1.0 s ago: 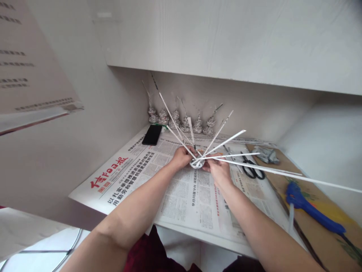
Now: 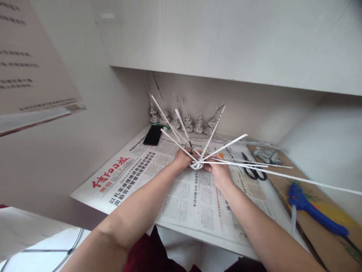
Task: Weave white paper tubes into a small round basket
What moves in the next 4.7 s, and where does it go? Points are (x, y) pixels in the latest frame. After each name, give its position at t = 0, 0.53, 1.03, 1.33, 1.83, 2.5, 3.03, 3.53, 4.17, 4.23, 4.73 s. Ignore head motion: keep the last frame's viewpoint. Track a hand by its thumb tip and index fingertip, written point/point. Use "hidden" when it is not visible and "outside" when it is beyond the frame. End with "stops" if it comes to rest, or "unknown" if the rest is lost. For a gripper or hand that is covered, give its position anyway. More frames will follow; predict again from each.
right hand: (205, 156)/(209, 159) (203, 158)/(204, 157) (202, 158)/(202, 157) (198, 162)/(199, 159) (202, 162)/(201, 160) (209, 154)/(209, 158) (207, 164)/(201, 162) (205, 164)/(200, 160) (216, 151)/(215, 150) (219, 150)/(215, 149) (212, 152)/(215, 147)

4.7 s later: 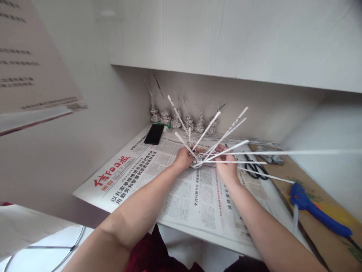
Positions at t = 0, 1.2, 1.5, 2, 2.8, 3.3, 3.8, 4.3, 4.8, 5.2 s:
left hand: (196, 154)/(199, 153) (204, 158)/(205, 150) (197, 154)/(199, 146) (200, 159)/(202, 155) (202, 159)/(199, 158) (205, 158)/(204, 157) (202, 155)/(201, 156) (202, 157)/(200, 158) (204, 159)/(201, 158) (203, 162)/(203, 160)
right hand: (213, 151)/(216, 146) (207, 157)/(208, 156) (209, 156)/(209, 156) (206, 158)/(205, 157) (204, 159)/(205, 157) (203, 160)/(204, 159) (204, 159)/(204, 158) (206, 155)/(208, 157) (204, 157)/(206, 159) (204, 158)/(205, 157)

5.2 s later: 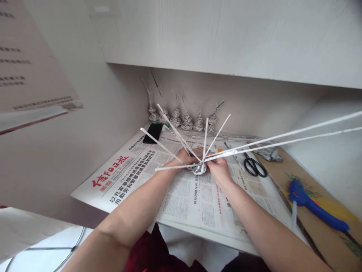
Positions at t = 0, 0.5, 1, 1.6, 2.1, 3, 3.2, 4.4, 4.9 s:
partly woven paper tube basket: (199, 166) (197, 161) (202, 163) (201, 164) (205, 161) (205, 158) (203, 158) stops
left hand: (202, 160)/(202, 158) (196, 153)/(194, 153) (200, 158)/(200, 156) (201, 159)/(200, 157) (202, 156)/(200, 154) (200, 153)/(199, 152) stops
right hand: (203, 157)/(204, 156) (201, 162)/(200, 159) (205, 153)/(205, 155) (205, 153)/(208, 156) (214, 149)/(213, 151) (215, 150)/(215, 151) (207, 154)/(207, 151) (199, 159)/(199, 155) (198, 159)/(198, 157)

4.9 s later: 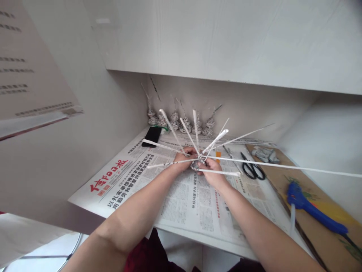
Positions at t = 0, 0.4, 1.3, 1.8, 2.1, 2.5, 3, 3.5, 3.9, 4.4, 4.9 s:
left hand: (199, 156)/(198, 155) (202, 156)/(200, 155) (202, 157)/(200, 156) (202, 156)/(199, 155) (197, 157)/(199, 157) (195, 157)/(197, 157) (200, 158)/(198, 158) (200, 172)/(204, 161) (199, 164)/(199, 159) stops
right hand: (196, 162)/(196, 160) (205, 155)/(200, 158) (204, 155)/(203, 156) (205, 155)/(203, 157) (204, 157)/(203, 157) (199, 163)/(201, 156) (201, 162)/(202, 157) (205, 158)/(206, 159) (204, 158)/(205, 160) (202, 161)/(203, 158) (202, 162)/(202, 158)

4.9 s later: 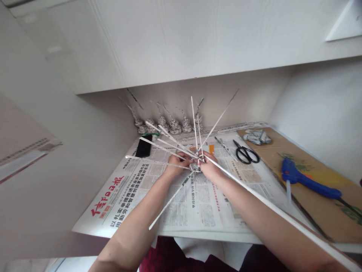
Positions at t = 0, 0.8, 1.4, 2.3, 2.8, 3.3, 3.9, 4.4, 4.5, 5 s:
right hand: (196, 160)/(195, 155) (196, 161)/(193, 158) (196, 161)/(195, 159) (194, 162)/(193, 158) (194, 157)/(195, 158) (196, 156)/(198, 160) (198, 154)/(199, 157) (199, 153)/(200, 156) (198, 153)/(200, 156) (196, 156)/(198, 149)

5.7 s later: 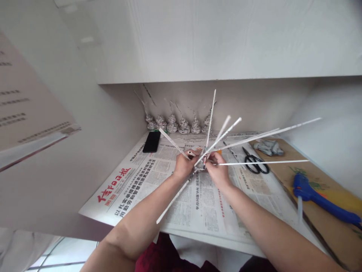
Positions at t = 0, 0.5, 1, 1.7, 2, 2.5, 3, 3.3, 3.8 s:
left hand: (199, 157)/(200, 156) (200, 159)/(200, 156) stops

